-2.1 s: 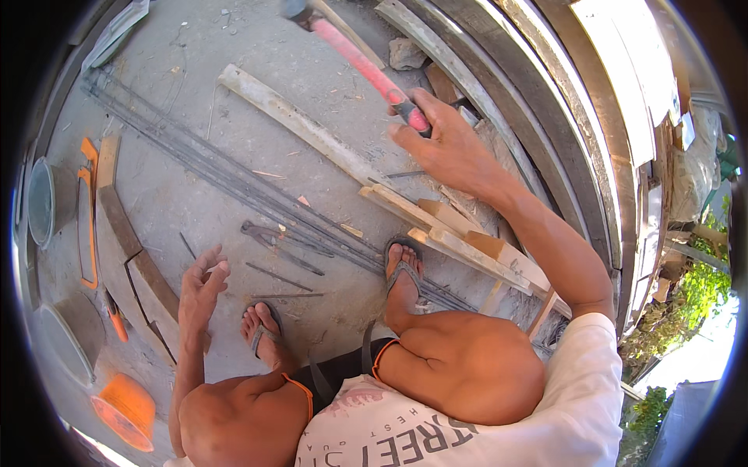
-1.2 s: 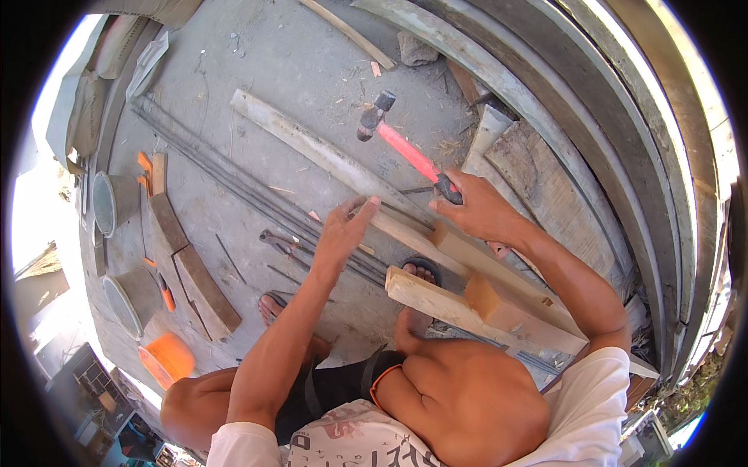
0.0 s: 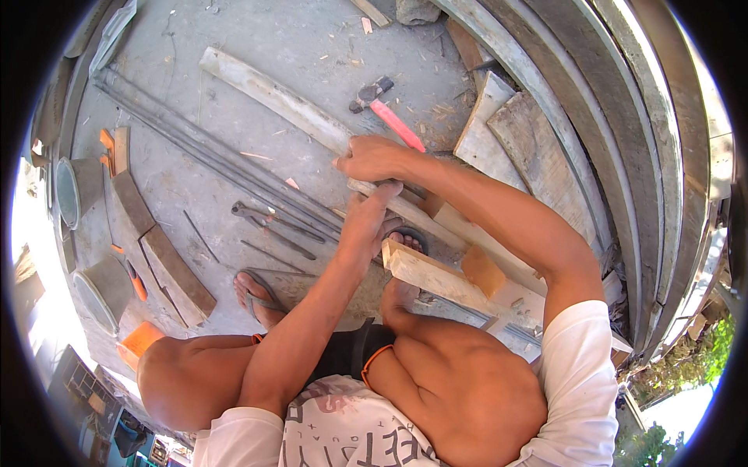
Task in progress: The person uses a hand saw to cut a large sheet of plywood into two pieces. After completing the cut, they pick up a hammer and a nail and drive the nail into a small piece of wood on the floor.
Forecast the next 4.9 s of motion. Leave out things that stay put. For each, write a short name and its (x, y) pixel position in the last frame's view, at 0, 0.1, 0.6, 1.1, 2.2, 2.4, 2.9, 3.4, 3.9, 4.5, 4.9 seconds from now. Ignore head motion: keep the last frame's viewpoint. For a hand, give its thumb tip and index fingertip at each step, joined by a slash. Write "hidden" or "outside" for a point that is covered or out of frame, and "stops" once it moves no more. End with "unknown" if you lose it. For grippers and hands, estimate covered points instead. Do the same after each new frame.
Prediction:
hammer with pink handle: (395, 123) (395, 123) (395, 123) (402, 133) (322, 139) (176, 92) (153, 69) (318, 73) (412, 116) (395, 121) (311, 133)
left hand: (396, 182)/(392, 179) (396, 185)/(393, 179) (391, 189)/(380, 184) (395, 185)/(381, 180) (457, 183)/(420, 185) (449, 184)/(407, 189) (450, 185)/(407, 193) (448, 183)/(418, 184) (322, 200)/(322, 202) (395, 205)/(384, 212) (438, 186)/(415, 189)
right hand: (337, 160)/(359, 163) (337, 164)/(363, 164) (342, 150)/(366, 168) (401, 125)/(414, 126) (373, 130)/(398, 108) (225, 94)/(262, 68) (193, 71)/(230, 44) (388, 80)/(425, 64) (457, 149)/(454, 124) (445, 162)/(446, 135) (391, 132)/(410, 110)

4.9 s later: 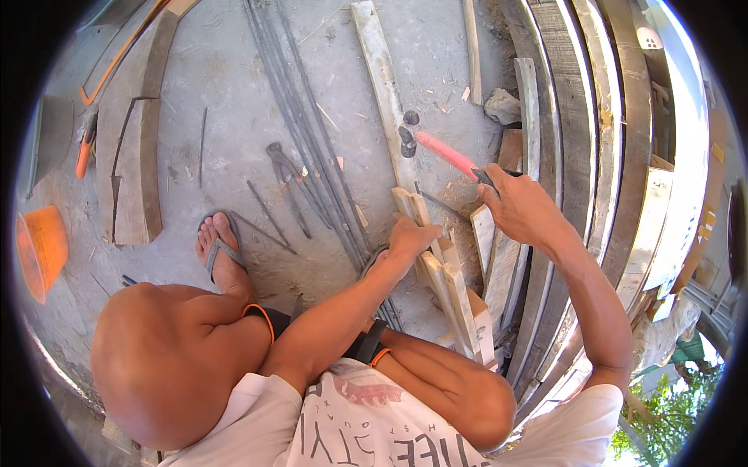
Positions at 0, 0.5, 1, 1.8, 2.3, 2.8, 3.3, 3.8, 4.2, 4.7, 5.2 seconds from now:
hammer with pink handle: (448, 154) (481, 6) (458, 118) (461, 164) (452, 161) (452, 162) (451, 164) (452, 163) (450, 163) (451, 165) (456, 162)
short metal rod: (269, 214) (269, 214) (269, 214) (269, 209) (317, 167) (437, 164) (444, 207) (440, 216) (429, 196) (431, 208) (430, 205)
left hand: (440, 232)/(409, 223) (446, 236)/(398, 220) (447, 236)/(399, 218) (257, 207)/(256, 204) (311, 167)/(310, 160) (435, 173)/(428, 175) (443, 209)/(434, 217) (442, 213)/(426, 211) (422, 192)/(417, 193) (426, 207)/(420, 208) (432, 207)/(419, 212)
right hand: (487, 191)/(494, 183) (484, 65)/(496, 58) (492, 163)/(503, 155) (465, 198)/(472, 180) (460, 195)/(462, 183) (461, 200)/(466, 190) (461, 200)/(466, 187) (459, 200)/(464, 192) (458, 201)/(462, 188) (459, 200)/(464, 188) (466, 195)/(473, 184)

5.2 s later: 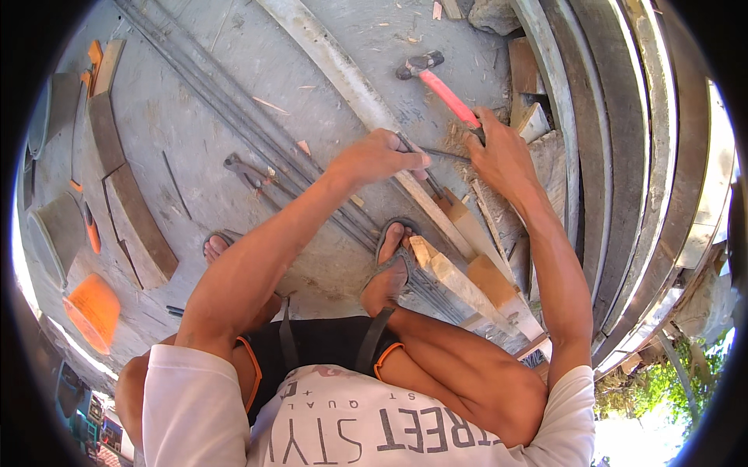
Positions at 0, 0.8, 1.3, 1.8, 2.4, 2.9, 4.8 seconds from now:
hammer with pink handle: (448, 97) (452, 97) (458, 74) outside (449, 100) (479, 104) outside
short metal rod: (421, 165) (423, 164) (429, 165) (446, 162) (451, 167) (431, 173) (445, 149)
left hand: (428, 165)/(418, 172) (433, 162)/(421, 174) (438, 161)/(428, 174) (455, 161)/(443, 159) (460, 161)/(447, 172) (406, 139)/(381, 133) (499, 147)/(456, 153)
right hand: (471, 136)/(481, 119) (473, 135)/(482, 113) (492, 139)/(497, 130) (412, 43)/(468, 48) (486, 117)/(528, 119) (521, 166)/(534, 150) outside

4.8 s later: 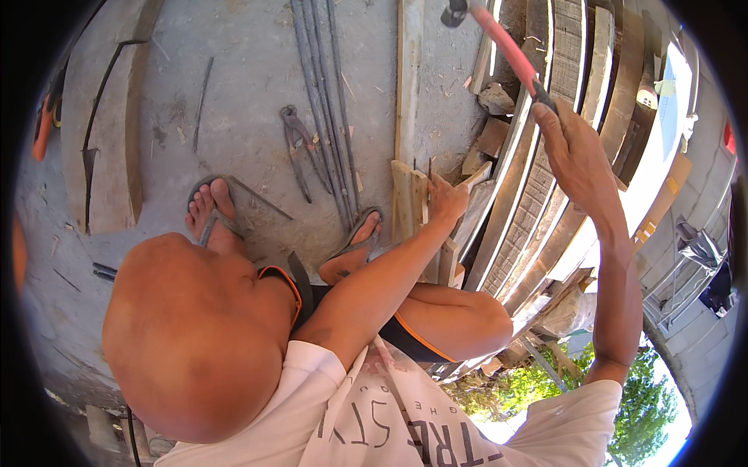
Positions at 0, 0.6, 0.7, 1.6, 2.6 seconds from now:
hammer with pink handle: (508, 49) (474, 99) (468, 126) (474, 104) (464, 41)
left hand: (466, 183)/(426, 175) (464, 197)/(438, 177) (473, 213)/(458, 193) (480, 207)/(431, 182) (472, 191)/(429, 175)
right hand: (538, 106)/(550, 130) (507, 145)/(522, 160) (499, 163)/(515, 173) (508, 145)/(520, 159) (507, 95)/(520, 114)

